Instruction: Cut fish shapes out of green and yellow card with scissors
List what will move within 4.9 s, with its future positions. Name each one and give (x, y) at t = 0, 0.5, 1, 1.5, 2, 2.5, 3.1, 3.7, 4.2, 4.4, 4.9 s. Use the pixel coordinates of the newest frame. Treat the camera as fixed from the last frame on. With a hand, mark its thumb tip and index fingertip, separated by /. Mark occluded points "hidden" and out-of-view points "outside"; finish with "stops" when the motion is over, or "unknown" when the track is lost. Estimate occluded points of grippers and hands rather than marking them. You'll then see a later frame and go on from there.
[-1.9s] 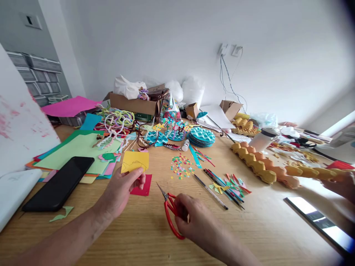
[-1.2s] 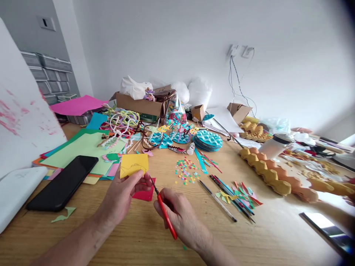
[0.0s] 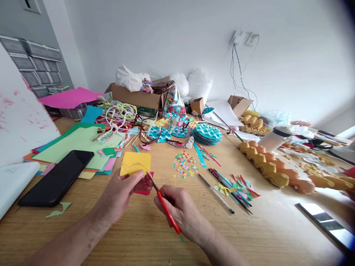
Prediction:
yellow card with fish outline: (136, 163) (136, 164) (137, 162) (140, 162) (142, 166) (143, 178) (142, 184) (141, 186) stops
red-handled scissors: (164, 202) (163, 203) (163, 204) (165, 203) (169, 198) (171, 198) (168, 202) (167, 204) stops
left hand: (147, 171)/(149, 173) (147, 172)/(149, 173) (147, 171)/(150, 175) (144, 167)/(147, 165) (142, 164)/(138, 154) (148, 178)/(151, 174) (149, 173)/(146, 171) (152, 174)/(147, 176) (152, 176)/(146, 176) (152, 176)/(146, 177) (152, 176)/(147, 180)
right hand: (154, 196)/(163, 210) (155, 196)/(164, 210) (154, 197)/(164, 211) (156, 199)/(166, 209) (160, 192)/(169, 205) (158, 196)/(168, 205) (157, 198)/(165, 208) (156, 199)/(163, 210) stops

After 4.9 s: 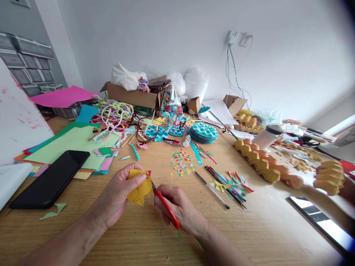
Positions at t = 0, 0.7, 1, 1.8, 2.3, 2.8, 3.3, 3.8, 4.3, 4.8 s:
yellow card with fish outline: (139, 187) (138, 186) (139, 187) (145, 194) (147, 195) (151, 191) (151, 191) (158, 161) (141, 165) (126, 157)
red-handled scissors: (164, 202) (164, 202) (164, 202) (180, 209) (242, 208) (247, 203) (181, 169) (182, 158) (166, 170) (154, 199)
left hand: (149, 174)/(144, 178) (148, 174)/(144, 179) (148, 174)/(144, 180) (154, 183)/(149, 186) (156, 185)/(152, 189) (157, 188)/(156, 183) (159, 190)/(153, 179) (139, 164)/(144, 161) (147, 173)/(146, 175) (137, 164)/(133, 173)
right hand: (152, 197)/(160, 208) (153, 197)/(161, 208) (152, 197)/(160, 208) (170, 203)/(179, 218) (231, 196)/(234, 211) (231, 192)/(237, 205) (167, 179)/(172, 177) (168, 163)/(171, 163) (151, 170)/(157, 170) (143, 190)/(150, 203)

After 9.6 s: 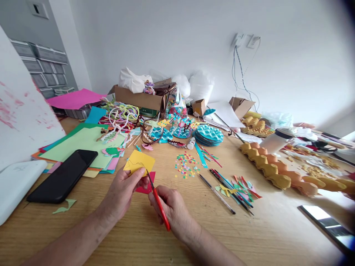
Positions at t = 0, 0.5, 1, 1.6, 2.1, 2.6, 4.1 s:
red-handled scissors: (159, 200) (159, 199) (159, 200) (160, 200) (160, 200) (160, 200) (166, 190)
left hand: (148, 170)/(148, 173) (149, 170)/(148, 175) (150, 171)/(149, 176) (149, 169)/(147, 172) (149, 169)/(147, 174) (148, 169)/(148, 175) (138, 161)/(135, 162)
right hand: (146, 194)/(157, 207) (147, 195)/(158, 207) (148, 195)/(158, 207) (148, 194)/(159, 207) (148, 195)/(160, 207) (148, 196)/(159, 208) (164, 186)/(166, 194)

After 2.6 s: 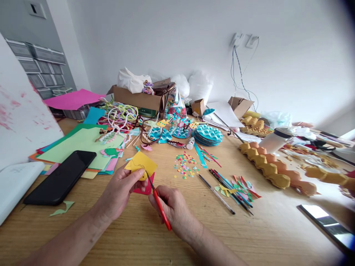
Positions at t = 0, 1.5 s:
yellow card with fish outline: (141, 166) (132, 161)
red-handled scissors: (159, 201) (165, 191)
left hand: (147, 170)/(147, 176) (137, 162)/(133, 163)
right hand: (147, 197)/(158, 209) (163, 187)/(166, 194)

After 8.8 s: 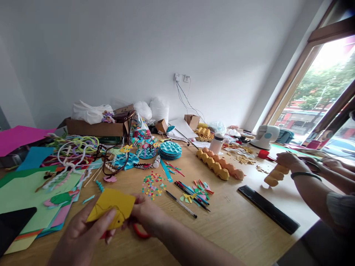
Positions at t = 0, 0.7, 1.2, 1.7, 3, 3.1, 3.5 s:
yellow card with fish outline: (113, 207) (113, 208) (114, 210) (103, 202) (108, 202) (103, 201) (98, 204)
red-handled scissors: (140, 231) (140, 231) (140, 231) (140, 222) (140, 214) (134, 224) (129, 230)
left hand: (118, 210)/(116, 210) (121, 209)/(118, 210) (118, 210)/(117, 212) (109, 203)/(104, 209) (115, 202)/(113, 205) (110, 201)/(108, 204) (105, 204)/(103, 206)

